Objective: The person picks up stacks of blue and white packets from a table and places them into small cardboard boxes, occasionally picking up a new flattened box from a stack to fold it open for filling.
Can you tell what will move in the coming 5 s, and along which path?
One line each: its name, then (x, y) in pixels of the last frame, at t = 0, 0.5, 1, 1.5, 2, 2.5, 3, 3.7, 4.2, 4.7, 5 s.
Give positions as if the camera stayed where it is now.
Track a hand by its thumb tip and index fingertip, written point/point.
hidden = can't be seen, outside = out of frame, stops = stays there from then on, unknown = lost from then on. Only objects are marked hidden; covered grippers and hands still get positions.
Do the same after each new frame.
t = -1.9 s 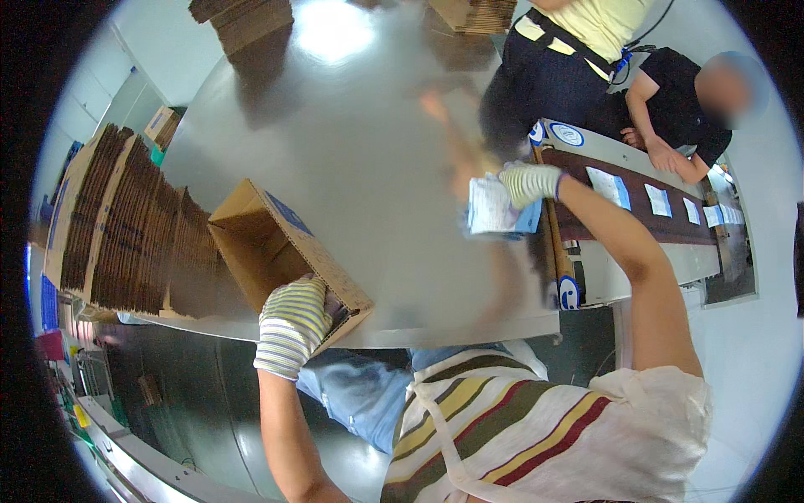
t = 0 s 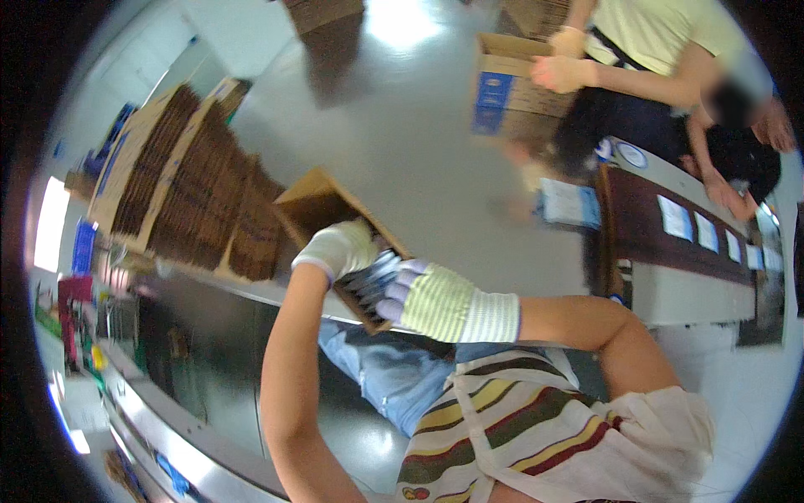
small cardboard box with blue label: (342, 249) (360, 255) (353, 255) (356, 249) (356, 241) (389, 255) (403, 245) outside stops
small cardboard box with blue label: (129, 151) (129, 151) (129, 151) (129, 151) (129, 151) (129, 151) (129, 151) (122, 164) (125, 169) (120, 174) (328, 133)
stack of blue and white packets: (374, 274) (383, 286) (383, 291) (393, 288) (400, 283) (410, 282) hidden hidden hidden hidden hidden
stack of blue and white packets: (568, 202) (568, 202) (568, 202) (532, 269) (469, 265) (320, 200) (393, 215) hidden hidden hidden hidden
left hand: (380, 238)/(360, 239) (376, 255)/(360, 240) (378, 257)/(362, 239) (387, 249)/(368, 238) (393, 243)/(371, 230) (405, 246)/(388, 242) (443, 275)/(428, 258) (156, 148)/(148, 105) (180, 122)/(178, 88) (157, 140)/(156, 113) (282, 390)/(212, 367)
right hand: (396, 318)/(391, 306) (538, 217)/(541, 198) (602, 180)/(594, 164) (545, 268)/(540, 246) (481, 284)/(475, 273) (351, 222)/(326, 169) (434, 349)/(412, 337) (411, 230)/(410, 193) (429, 277)/(427, 247) (433, 278)/(431, 250) (472, 227)/(477, 197)

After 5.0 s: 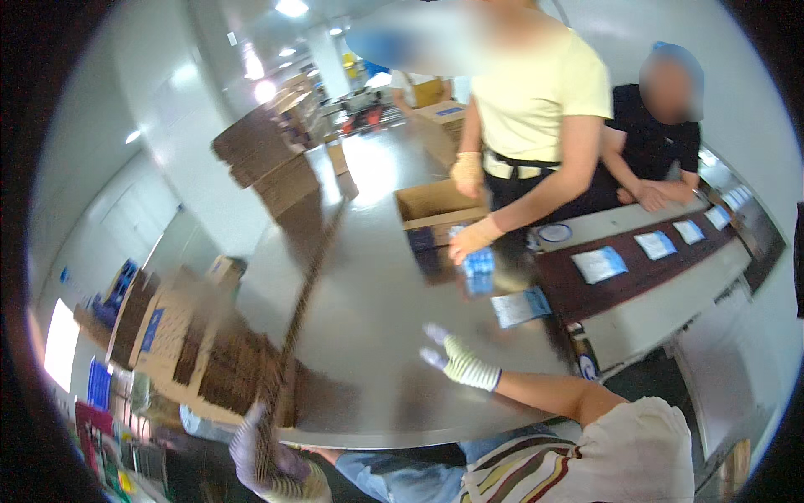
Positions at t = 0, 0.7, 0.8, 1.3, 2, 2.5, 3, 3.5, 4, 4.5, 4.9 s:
small cardboard box with blue label: (301, 314) (436, 392) (432, 391) (411, 368) (438, 371) (419, 381) (411, 369) (367, 349) (398, 402) (373, 400) (394, 385)
left hand: (279, 433)/(245, 416) (356, 447)/(348, 430) (348, 447)/(342, 430) (322, 389)/(326, 388) (361, 389)/(344, 387) (367, 385)/(349, 378) (408, 363)/(400, 368) (366, 401)/(357, 391) (372, 469)/(364, 459) (415, 462)/(407, 451) (440, 439)/(431, 425)
right hand: (427, 353)/(428, 330) (496, 325)/(487, 319) (486, 325)/(478, 321) (449, 308)/(456, 296) (475, 315)/(487, 304) (454, 357)/(471, 342) (433, 350)/(436, 338) (409, 362)/(411, 310) (414, 414)/(395, 402) (407, 468)/(398, 435) (426, 451)/(419, 422)

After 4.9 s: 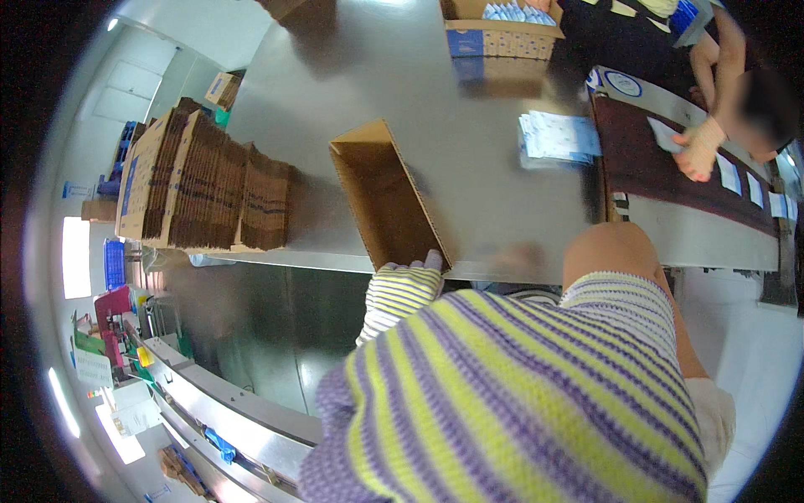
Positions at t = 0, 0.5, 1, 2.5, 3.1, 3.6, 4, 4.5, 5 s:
small cardboard box with blue label: (389, 204) (381, 206) (362, 197) (380, 205) (376, 202) (373, 203) (377, 205) (378, 186) (405, 199)
stack of blue and white packets: hidden hidden hidden (562, 138) (562, 138) (548, 165) (500, 237) (388, 237) (434, 254)
left hand: (434, 281)/(426, 261) (433, 280)/(423, 268) (430, 270)/(422, 255) (427, 270)/(410, 267) (432, 266)/(416, 267) (430, 265)/(417, 264) (441, 269)/(438, 246) (449, 280)/(448, 256) (423, 210)/(420, 208)
right hand: (426, 342)/(422, 294) (434, 272)/(425, 244) (393, 261)/(394, 249) (535, 158)/(533, 149) (674, 139)/(660, 128) (556, 178)/(554, 136) (520, 238)/(500, 219) (426, 240)/(407, 202) (461, 295)/(436, 230)

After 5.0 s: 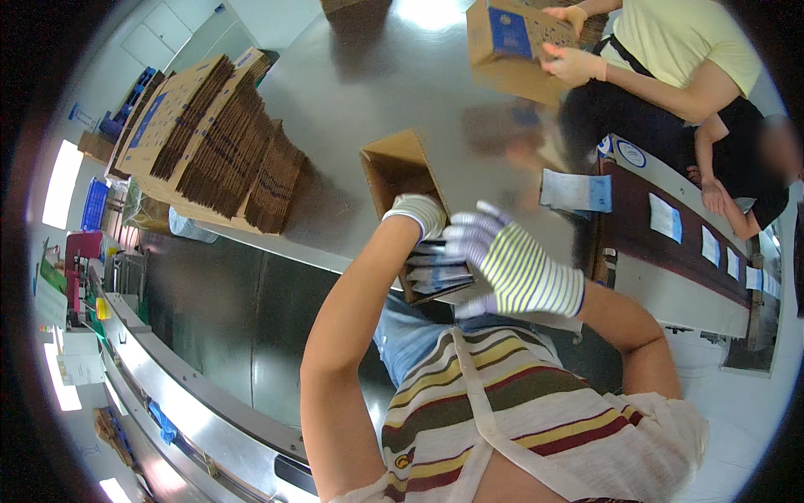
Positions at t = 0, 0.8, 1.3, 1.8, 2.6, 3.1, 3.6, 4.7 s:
small cardboard box with blue label: (415, 214) (454, 205) (453, 203) (446, 205) (396, 221) (414, 212) (451, 199) (469, 201)
stack of blue and white packets: (572, 192) (572, 192) (572, 192) (557, 203) (396, 209) (437, 234) hidden (445, 274)
left hand: (430, 228)/(426, 226) (447, 270)/(433, 262) (448, 270)/(435, 262) (449, 270)/(437, 258) (463, 249)/(453, 243) (440, 181)/(432, 172) (453, 232)/(438, 217) (444, 246)/(437, 222)
right hand: (460, 307)/(451, 243) (525, 240)/(533, 213) (662, 212)/(655, 197) (558, 222)/(562, 184) (414, 205)/(412, 181) (452, 248)/(456, 181) (447, 297)/(442, 286) (594, 194)/(592, 170)

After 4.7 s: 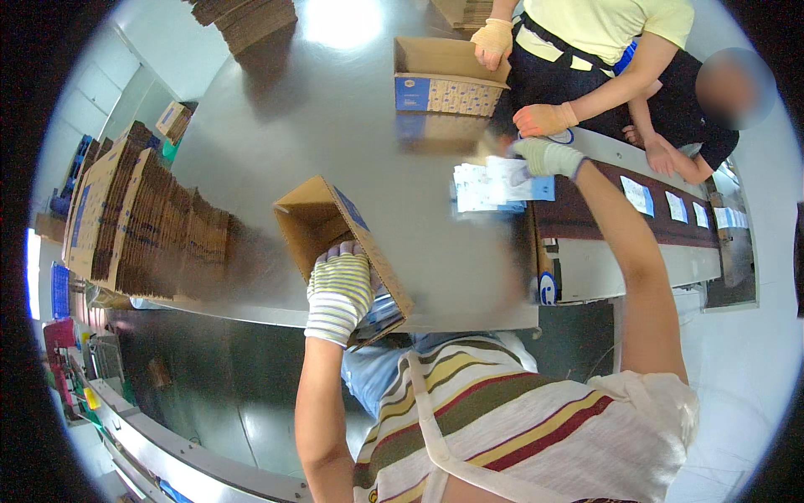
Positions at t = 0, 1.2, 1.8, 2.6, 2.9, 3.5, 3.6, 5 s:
small cardboard box with blue label: (342, 259) (237, 337) (264, 334) (150, 183) (94, 276) (94, 276) (94, 276) hidden
small cardboard box with blue label: (90, 211) (90, 211) (90, 211) (90, 211) hidden hidden hidden (267, 240)
stack of blue and white packets: (489, 187) (299, 225) (340, 229) (316, 122) hidden hidden hidden hidden
left hand: (370, 278)/(359, 255) (383, 270)/(362, 250) (395, 265)/(380, 250) (316, 319)/(295, 292) (314, 411)/(295, 399) outside outside (215, 450)/(193, 448)
right hand: (520, 183)/(514, 158) (314, 237)/(302, 207) (361, 226)/(348, 203) (321, 196)/(314, 179) (284, 163)/(275, 128) (261, 280)/(241, 251) (251, 289)/(230, 259) (429, 84)/(417, 56)

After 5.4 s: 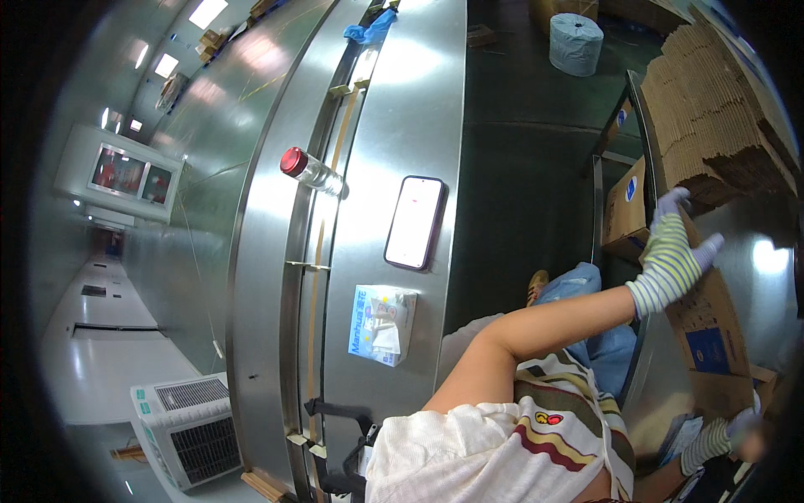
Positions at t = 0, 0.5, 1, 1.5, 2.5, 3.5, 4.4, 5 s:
small cardboard box with blue label: (703, 321) (704, 341) (693, 348) (705, 337) (710, 358) (721, 346) (725, 348) (730, 342)
left hand: (711, 242)/(681, 191) (724, 272)/(709, 251) (715, 348)/(712, 335) (682, 365)/(711, 345) (633, 342)/(635, 333) (669, 324)/(680, 299) (676, 340)/(680, 315) (681, 339)/(681, 318)
right hand: (757, 411)/(767, 405) (757, 399)/(762, 390) (715, 413)/(713, 405) (714, 377)/(713, 369) (675, 337)/(697, 323) (719, 326)/(721, 326) (721, 320)/(724, 315) (723, 323)/(724, 317)

